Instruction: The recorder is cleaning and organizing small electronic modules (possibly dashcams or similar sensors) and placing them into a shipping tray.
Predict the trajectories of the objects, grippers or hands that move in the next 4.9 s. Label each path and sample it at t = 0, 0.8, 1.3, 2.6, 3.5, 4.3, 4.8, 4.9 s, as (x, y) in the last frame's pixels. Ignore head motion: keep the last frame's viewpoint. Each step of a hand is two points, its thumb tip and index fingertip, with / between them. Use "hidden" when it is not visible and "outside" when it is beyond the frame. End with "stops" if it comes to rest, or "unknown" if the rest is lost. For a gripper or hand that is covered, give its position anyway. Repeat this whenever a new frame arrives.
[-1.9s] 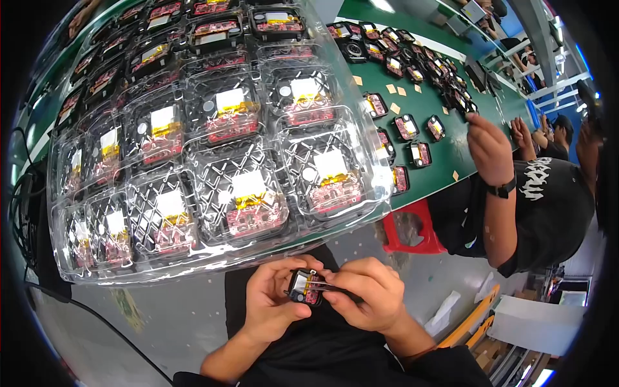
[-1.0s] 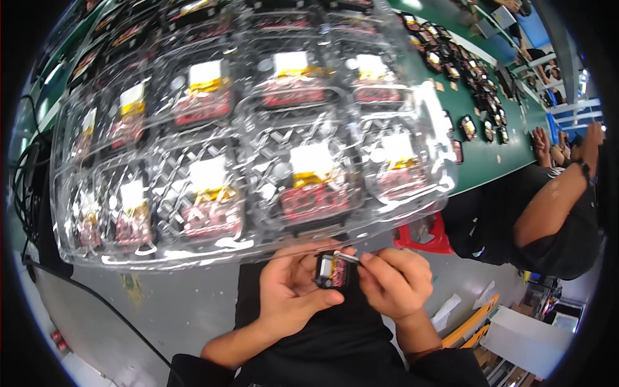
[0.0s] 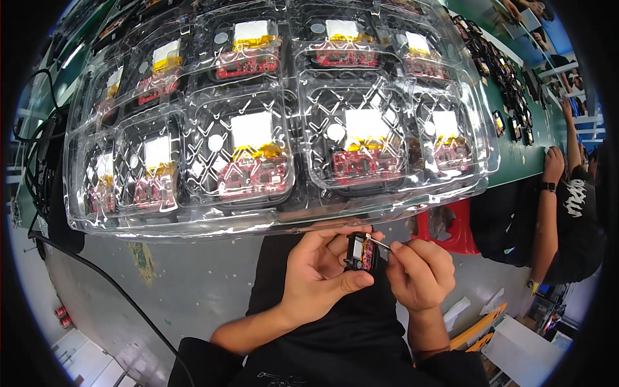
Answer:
metal tweezers: (383, 245) (384, 246) (385, 250) (383, 245) (385, 250) (437, 254) (473, 256) (480, 256)
black module with red circuit board: hidden hidden (364, 254) (364, 252) (364, 256) (467, 105) stops
black module with red circuit board: (498, 123) (498, 123) (498, 123) (498, 123) (498, 123) (505, 127) (498, 177) (450, 242)
right hand: (388, 251)/(395, 244) (389, 253)/(395, 244) (390, 255)/(396, 246) (388, 252)/(394, 244) (394, 253)/(398, 245) (495, 119)/(503, 114) (486, 192)/(507, 171) (435, 258)/(466, 223)

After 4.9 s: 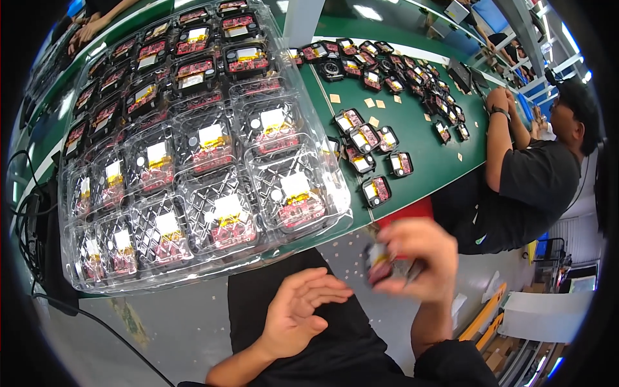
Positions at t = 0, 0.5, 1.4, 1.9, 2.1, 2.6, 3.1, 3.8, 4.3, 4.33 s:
metal tweezers: (414, 269) (346, 294) (325, 278) (326, 276) (330, 277) (327, 275) (391, 223) (451, 161) (367, 323) (360, 326)
black module with red circuit board: (379, 263) (314, 301) (303, 289) (304, 288) (305, 288) (305, 286) (380, 230) (387, 159) stops
black module with red circuit board: (442, 132) (442, 132) (442, 132) (442, 132) (442, 132) (442, 132) (442, 132) (444, 154) (330, 296) (326, 301)
left hand: (329, 329)/(326, 277) (313, 326)/(314, 270) (317, 313)/(302, 265) (320, 309)/(304, 264) (322, 308)/(306, 263) (322, 308)/(300, 262) (338, 308)/(309, 276) (323, 298)/(307, 279) (309, 312)/(320, 280) (308, 315)/(321, 280)
right hand: (371, 280)/(388, 244) (328, 337)/(332, 289) (337, 282)/(335, 276) (332, 283)/(333, 273) (335, 282)/(337, 273) (337, 281)/(336, 276) (368, 243)/(411, 206) (437, 155)/(448, 161) (330, 322)/(344, 292) (329, 322)/(342, 295)

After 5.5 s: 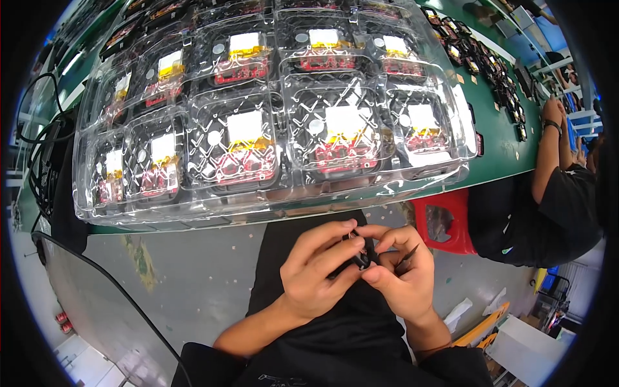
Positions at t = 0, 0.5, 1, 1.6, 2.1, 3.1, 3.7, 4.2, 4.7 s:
metal tweezers: (408, 256) (364, 240) (369, 242) (369, 240) (369, 241) (373, 243) (371, 240) (377, 240) (416, 246)
black module with red circuit board: (361, 250) (347, 247) (348, 251) (347, 248) (353, 250) (362, 249) (362, 247) (361, 248) (357, 257)
left hand: (365, 265)/(358, 237) (356, 275)/(340, 222) (357, 276)/(344, 218) (353, 269)/(343, 214) (359, 269)/(346, 215) (370, 269)/(351, 215) (367, 261)/(349, 211) (363, 265)/(356, 216) (360, 282)/(355, 224)
right hand: (359, 276)/(378, 250) (380, 246)/(381, 234) (377, 248)/(381, 237) (379, 246)/(384, 237) (377, 246)/(381, 240) (381, 251)/(384, 243) (385, 246)/(387, 239) (400, 247)/(395, 236) (408, 257)/(413, 244)

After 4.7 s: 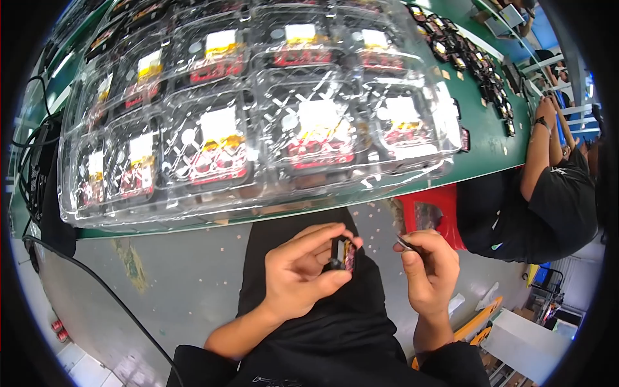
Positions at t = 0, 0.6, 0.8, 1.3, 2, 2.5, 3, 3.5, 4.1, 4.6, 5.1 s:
metal tweezers: (404, 243) (456, 191) (444, 119) (506, 115) stops
stack of black modules: hidden hidden hidden hidden (470, 137) (440, 94) (453, 99) (459, 102) (419, 73) (455, 128) (449, 165)
left hand: (348, 281)/(341, 222) (398, 294)/(396, 237) (384, 280)/(383, 240) (372, 259)/(368, 222) (369, 255)/(366, 218) (366, 248)/(363, 217) stops
right hand: (396, 254)/(401, 241) (409, 211)/(446, 174) (424, 133)/(447, 101) (457, 130)/(470, 115) (460, 142)/(469, 122) (429, 89)/(442, 78) (448, 103)/(452, 87) (453, 107)/(457, 88) (416, 82)/(414, 57) (448, 141)/(436, 103) (435, 170)/(450, 151)

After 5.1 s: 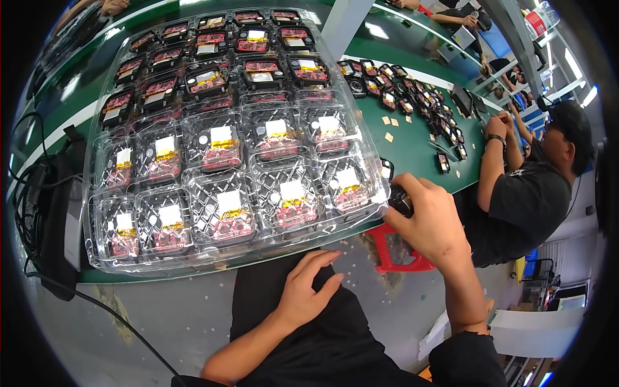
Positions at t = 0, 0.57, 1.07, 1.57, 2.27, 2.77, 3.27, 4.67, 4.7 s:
stack of black modules: (399, 200) (406, 194) (398, 172) (401, 176) (400, 181) (403, 192) (391, 196) (388, 208) (389, 208)
right hand: (388, 207)/(399, 188) (405, 203)/(404, 177) (399, 183)/(384, 159) (406, 193)/(389, 160) (403, 196)/(389, 168) (400, 204)/(389, 176) (390, 203)/(369, 180) (370, 219)/(356, 184) (370, 219)/(357, 184)

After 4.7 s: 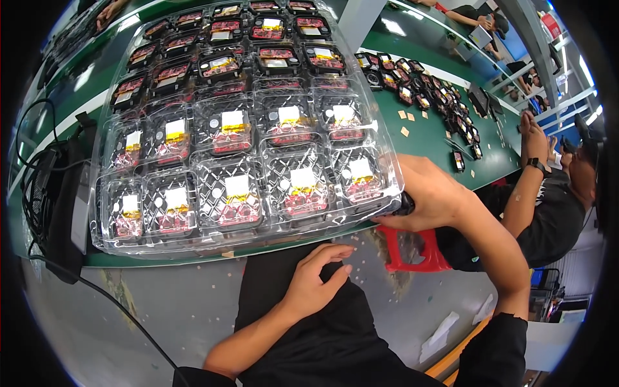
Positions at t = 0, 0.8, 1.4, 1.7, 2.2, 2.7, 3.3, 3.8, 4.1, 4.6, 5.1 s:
stack of black modules: (403, 203) (382, 209) (410, 167) (411, 164) (423, 160) (405, 162) (404, 159) (407, 160) (412, 158) (440, 83) (366, 81)
black module with red circuit board: hidden hidden (358, 153) (368, 157) (385, 165) hidden hidden hidden hidden hidden hidden
left hand: (348, 268)/(351, 248) (346, 267)/(347, 247) (375, 275)/(388, 259) (391, 206)/(399, 177) (397, 219)/(406, 207) (391, 226)/(405, 219) (396, 269)/(414, 259) (388, 283)/(406, 276) (381, 286)/(398, 276) (371, 276)/(382, 269) (360, 269)/(370, 261)
right hand: (384, 213)/(372, 177) (373, 219)/(369, 182) (409, 185)/(407, 149) (407, 185)/(405, 148) (415, 176)/(419, 138) (403, 182)/(403, 141) (394, 181)/(406, 133) (398, 180)/(408, 132) (400, 178)/(412, 131) (419, 115)/(442, 32) (362, 118)/(336, 37)

